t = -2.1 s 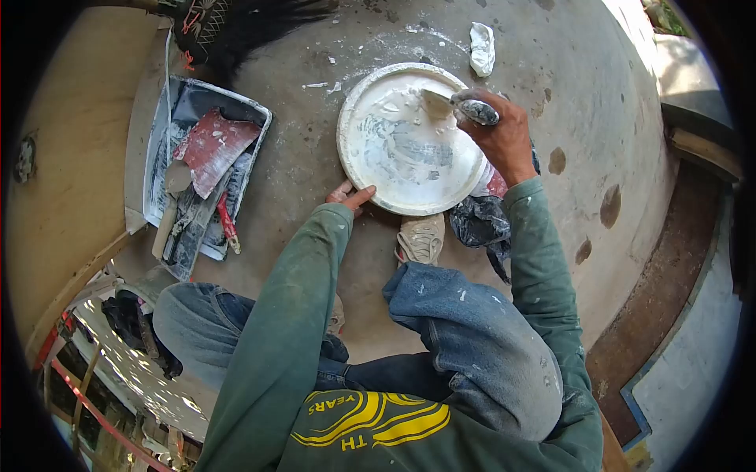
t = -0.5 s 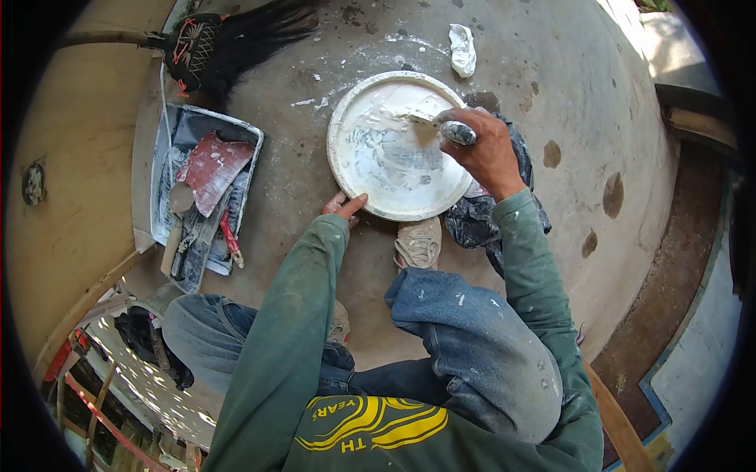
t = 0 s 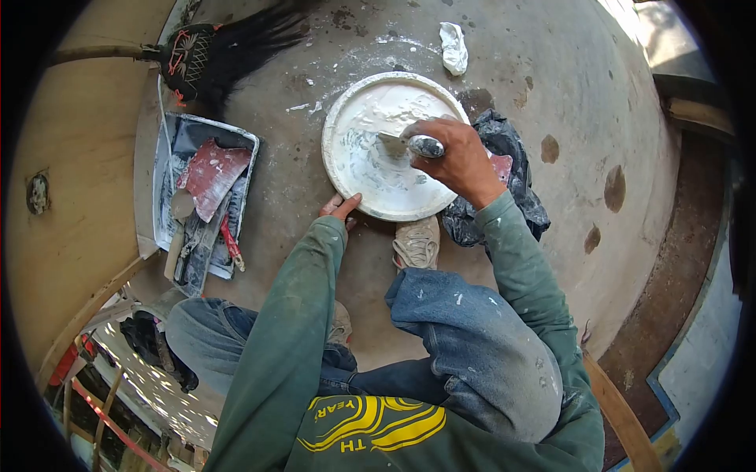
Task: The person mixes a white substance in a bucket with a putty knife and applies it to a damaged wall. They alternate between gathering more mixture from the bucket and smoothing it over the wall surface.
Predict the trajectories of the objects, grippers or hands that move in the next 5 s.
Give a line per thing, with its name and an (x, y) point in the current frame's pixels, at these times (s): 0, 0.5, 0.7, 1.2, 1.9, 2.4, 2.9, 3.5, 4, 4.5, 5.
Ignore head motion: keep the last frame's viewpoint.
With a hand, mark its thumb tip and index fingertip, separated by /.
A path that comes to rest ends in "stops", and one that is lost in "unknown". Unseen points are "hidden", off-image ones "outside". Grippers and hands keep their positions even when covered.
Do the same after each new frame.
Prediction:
metal putty knife: (409, 143) (451, 119) (445, 120) (474, 156) (387, 163) (392, 155) (405, 163) (403, 166) (403, 170) (402, 174) (398, 175)
red plastic scraper: (500, 169) (500, 169) (500, 169) (500, 169) (498, 168) (555, 174) (502, 170) (475, 163) (478, 163) (480, 157) (475, 155)
left hand: (359, 195)/(353, 186) (357, 195)/(351, 186) (358, 198)/(350, 188) (405, 180)/(411, 182) (393, 170)/(391, 180) (397, 171)/(391, 175) (412, 187)/(403, 179) (409, 195)/(395, 166) (410, 199)/(401, 175) (406, 204)/(400, 186) (399, 202)/(394, 181)
right hand: (419, 156)/(415, 130) (457, 129)/(455, 106) (453, 134)/(452, 110) (481, 169)/(485, 159) (493, 177)/(514, 164) (559, 191)/(567, 186) (501, 176)/(501, 160) (473, 173)/(471, 157) (473, 171)/(474, 156) (476, 166)/(476, 151) (473, 163)/(473, 150)

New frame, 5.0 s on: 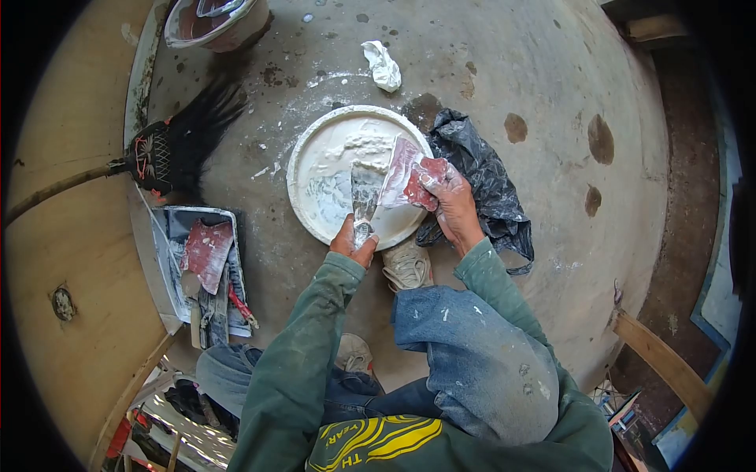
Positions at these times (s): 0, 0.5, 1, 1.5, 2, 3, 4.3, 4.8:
metal putty knife: (364, 209) (365, 211) (368, 208) (336, 204) (353, 202) (198, 237) (210, 244) (210, 244)
red plastic scraper: (410, 178) (408, 184) (402, 176) (437, 160) (404, 180) (418, 150) (386, 156) (413, 159)
left hand: (372, 235)/(363, 216) (369, 239)/(355, 217) (375, 244)/(358, 217) (334, 217)/(328, 213) (355, 227)/(338, 217) (206, 248)/(200, 250) (329, 235)/(328, 236) (342, 234)/(337, 228)
right hand: (426, 178)/(424, 163) (420, 183)/(419, 167) (414, 175)/(414, 158) (455, 160)/(448, 139) (419, 183)/(418, 168) (430, 155)/(433, 138) (397, 172)/(385, 162) (424, 158)/(425, 145)

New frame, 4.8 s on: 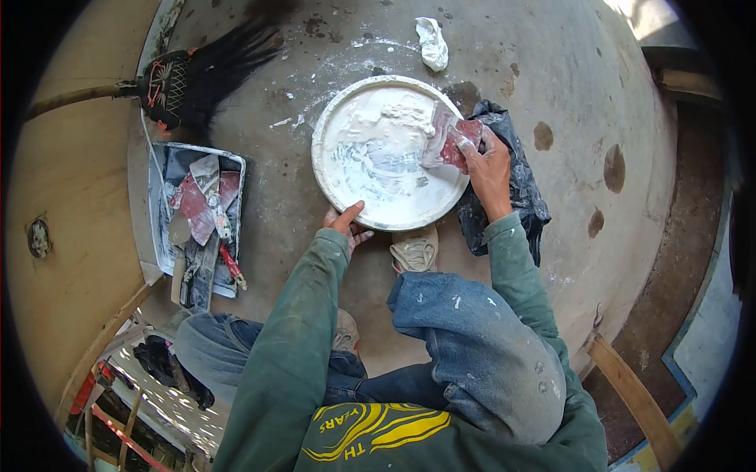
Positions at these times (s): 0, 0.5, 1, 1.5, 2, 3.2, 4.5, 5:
round white bucket lid with putty: (390, 152) (399, 157) (393, 154) (450, 117) hidden hidden hidden outside
red plastic scraper: (451, 140) (458, 176) (432, 142) (509, 38) hidden hidden hidden outside
left hand: (359, 202)/(350, 196) (390, 219)/(380, 204) (391, 221)/(379, 203) (433, 257)/(407, 208) unknown
right hand: (464, 142)/(466, 129) (469, 177)/(468, 170) (447, 137)/(449, 130) (525, 36)/(528, 17) unknown

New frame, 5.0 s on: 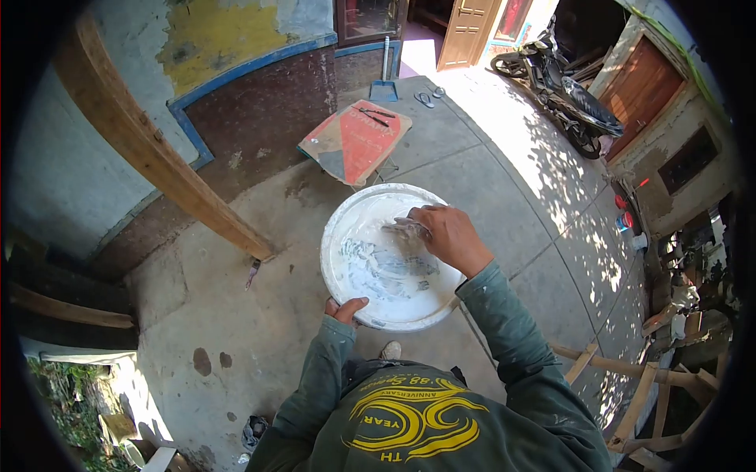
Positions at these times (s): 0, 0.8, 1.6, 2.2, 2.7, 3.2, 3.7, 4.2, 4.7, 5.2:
round white bucket lid with putty: (393, 257) (421, 137) (419, 105) (417, 104) (378, 134) (370, 134) stops
red plastic scraper: (410, 227) (432, 108) (425, 86) (426, 87) (392, 117) (386, 119) (385, 120) (387, 125) stops
left hand: (360, 300)/(356, 285) (396, 171)/(393, 168) (405, 136)/(398, 140) (413, 136)/(404, 139) (383, 166)/(376, 172) (373, 165)/(370, 172) (345, 189)/(344, 195) (317, 176)/(320, 187) (319, 180)/(321, 186) (323, 194)/(324, 204)
right hand: (423, 232)/(415, 221) (440, 111)/(436, 104) (430, 89)/(425, 85) (429, 89)/(424, 88) (397, 120)/(390, 115) (387, 118)/(390, 118) (391, 111)/(396, 113) (388, 111)/(388, 116) stops

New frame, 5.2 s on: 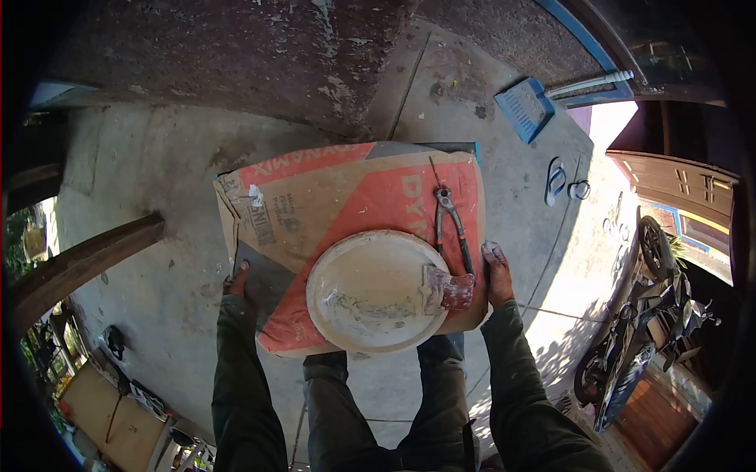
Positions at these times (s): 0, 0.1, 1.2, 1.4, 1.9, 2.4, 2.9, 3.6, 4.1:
round white bucket lid with putty: (378, 291) (373, 291) (326, 333) (320, 341) (294, 377) (294, 377) (294, 377) (294, 377) hidden
red plastic scraper: (449, 290) (445, 292) (428, 309) (428, 307) (422, 314) (407, 323) (363, 380) hidden hidden
small table covered with cement-bag paper: (356, 244) (353, 246) (327, 281) (333, 271) (311, 305) hidden hidden hidden hidden
black-handled pincers: (450, 225) (447, 226) (448, 255) (450, 257) (439, 277) (439, 277) (439, 277) (439, 277) hidden
left hand: (241, 264)/(240, 267) (239, 264)/(240, 264) (245, 220)/(239, 211) (246, 213)/(244, 207) (240, 223)/(238, 213) (192, 323)/(189, 311) (134, 321)/(132, 304) unknown
right hand: (487, 248)/(481, 245) (485, 252)/(478, 248) (477, 292)/(473, 280) (474, 295)/(469, 282) (476, 335)/(480, 324) (411, 354)/(413, 345) (359, 441)/(356, 420) unknown

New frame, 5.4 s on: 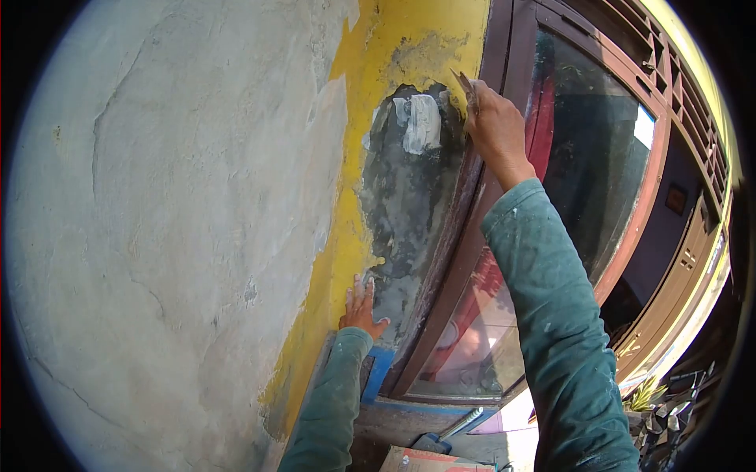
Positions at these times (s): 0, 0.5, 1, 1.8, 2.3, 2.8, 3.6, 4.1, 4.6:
red plastic scraper: (465, 90) (400, 190) (404, 83) (419, 95) (418, 89) (414, 81) (443, 70) (448, 71) (415, 63)
right hand: (473, 101)/(474, 92) (398, 207)/(395, 197) (438, 89)/(418, 78) (427, 118)/(419, 105) (437, 108)/(426, 92) (435, 104)/(417, 88) (452, 92)/(448, 77) (456, 93)/(450, 77) (436, 80)/(425, 66)

